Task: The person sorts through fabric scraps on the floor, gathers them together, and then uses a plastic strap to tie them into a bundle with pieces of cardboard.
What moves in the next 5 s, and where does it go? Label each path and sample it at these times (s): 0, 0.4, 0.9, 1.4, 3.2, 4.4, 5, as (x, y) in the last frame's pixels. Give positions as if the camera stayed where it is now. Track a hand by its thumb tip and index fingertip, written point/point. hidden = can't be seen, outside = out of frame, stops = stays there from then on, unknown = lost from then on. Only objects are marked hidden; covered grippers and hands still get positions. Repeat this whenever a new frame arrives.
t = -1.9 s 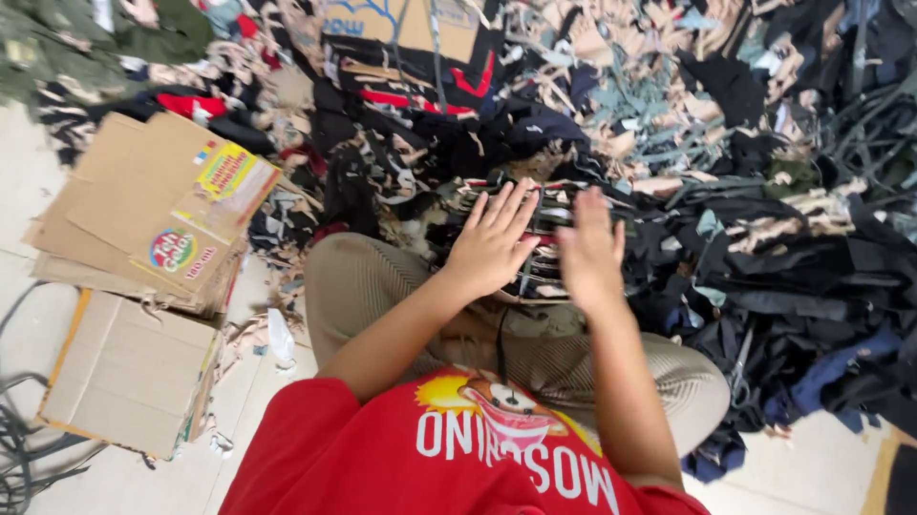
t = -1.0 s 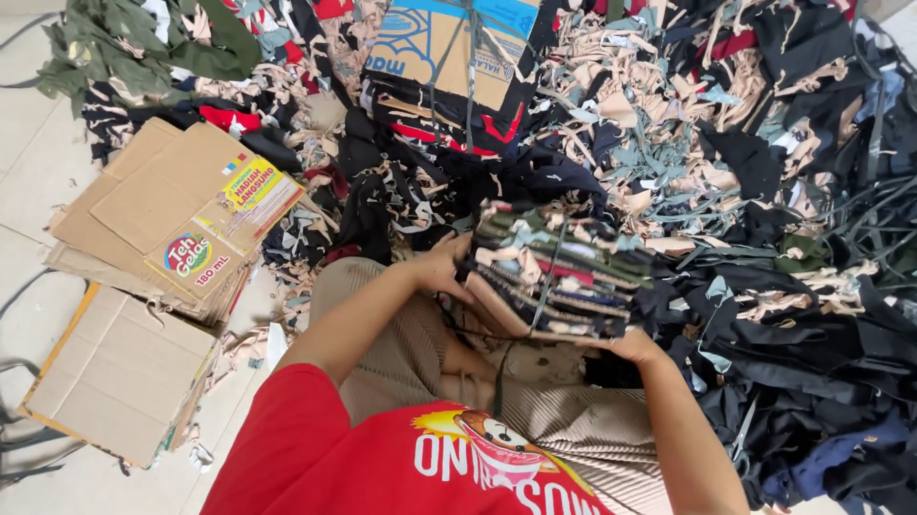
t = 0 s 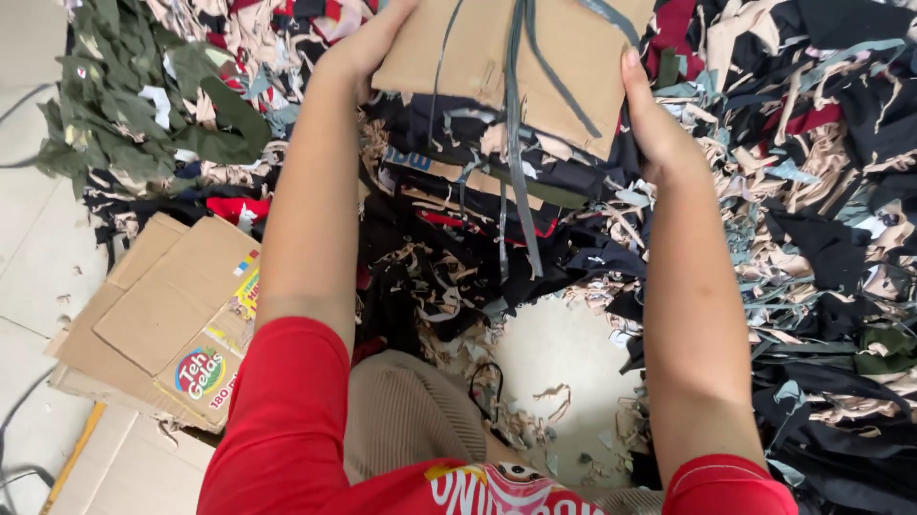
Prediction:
tied bundle of fabric and cardboard: (504, 72) (496, 124) stops
long dark plastic strap: (487, 392) (487, 392) (487, 392) (493, 343) (669, 325) (617, 346) (560, 332)
left hand: outside/(425, 35) (382, 10)/(399, 14) (426, 187)/(418, 169) (481, 341)/(475, 332) (384, 214)/(372, 215) (604, 339)/(603, 334) (717, 305)/(719, 296)
right hand: (633, 48)/(608, 84) (676, 58)/(668, 77) (589, 334)/(598, 329) (506, 383)/(501, 373) unknown

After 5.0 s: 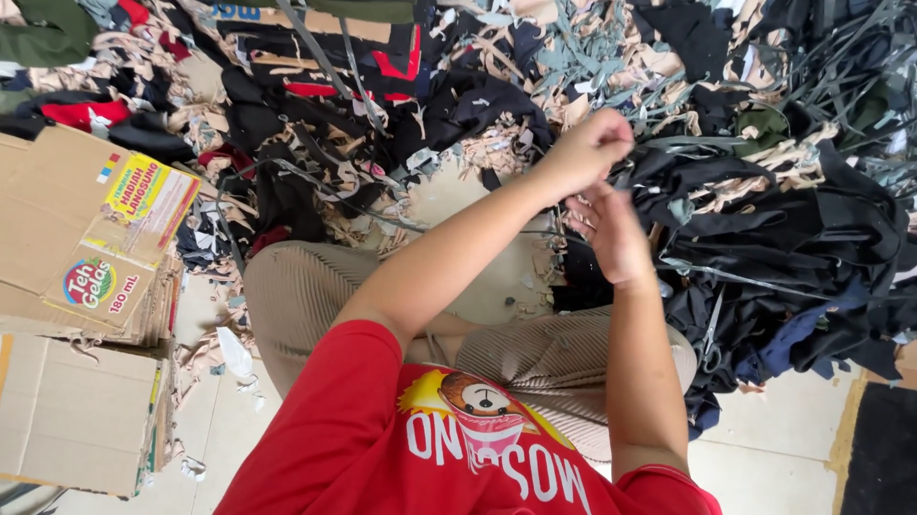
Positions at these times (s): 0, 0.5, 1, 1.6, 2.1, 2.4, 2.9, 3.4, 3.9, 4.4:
long dark plastic strap: (673, 142) (610, 93) (576, 283) (535, 240) (530, 191) (512, 190) (497, 176) (477, 155) (485, 49) (485, 49)
Teh Gelas cardboard piece: (86, 226) (86, 226) (86, 226) (86, 226) (86, 226) (86, 226) (86, 226) (86, 226) outside outside
left hand: (625, 154)/(626, 146) (343, 125)/(362, 110) (405, 338)/(408, 350) (475, 345)/(487, 325) (465, 312)/(477, 276) (471, 317)/(481, 294) (504, 299)/(503, 279) (452, 189)/(457, 181) (137, 236)/(92, 242) (215, 214)/(112, 177)
right hand: (623, 187)/(589, 187) (869, 26)/(848, 39) unknown

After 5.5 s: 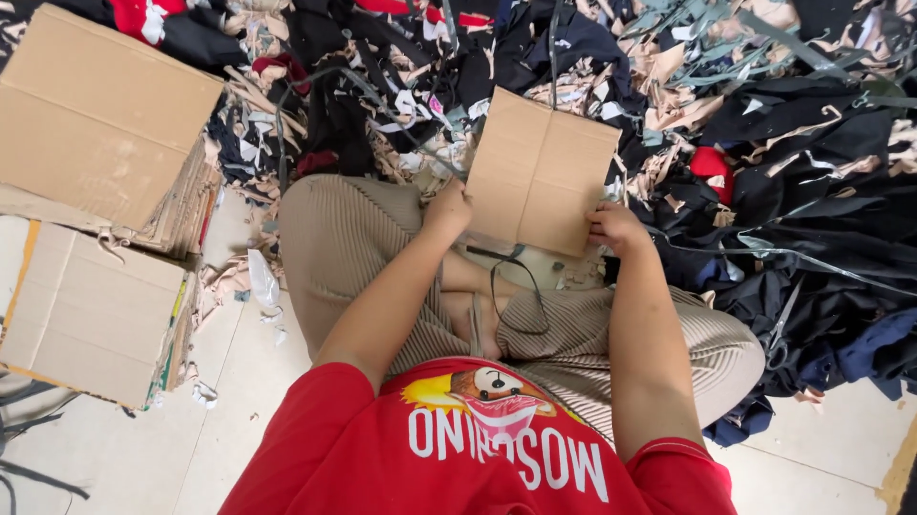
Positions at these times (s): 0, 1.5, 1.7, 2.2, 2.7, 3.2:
Teh Gelas cardboard piece: (542, 172) (534, 196) (534, 196) (532, 194) (523, 223) (523, 223)
black fabric scrap: (831, 17) (831, 17) (831, 17) (831, 17) (831, 17) (772, 30)
left hand: (468, 199)/(462, 191) (492, 213)/(506, 182) (484, 245)/(512, 200) (520, 263)/(541, 205) (547, 215)/(550, 187) (524, 209)/(533, 194)
right hand: (580, 212)/(585, 207) (570, 223)/(572, 185) (558, 255)/(565, 192) (549, 257)/(559, 194) (743, 98)/(738, 90) (789, 46)/(818, 43)

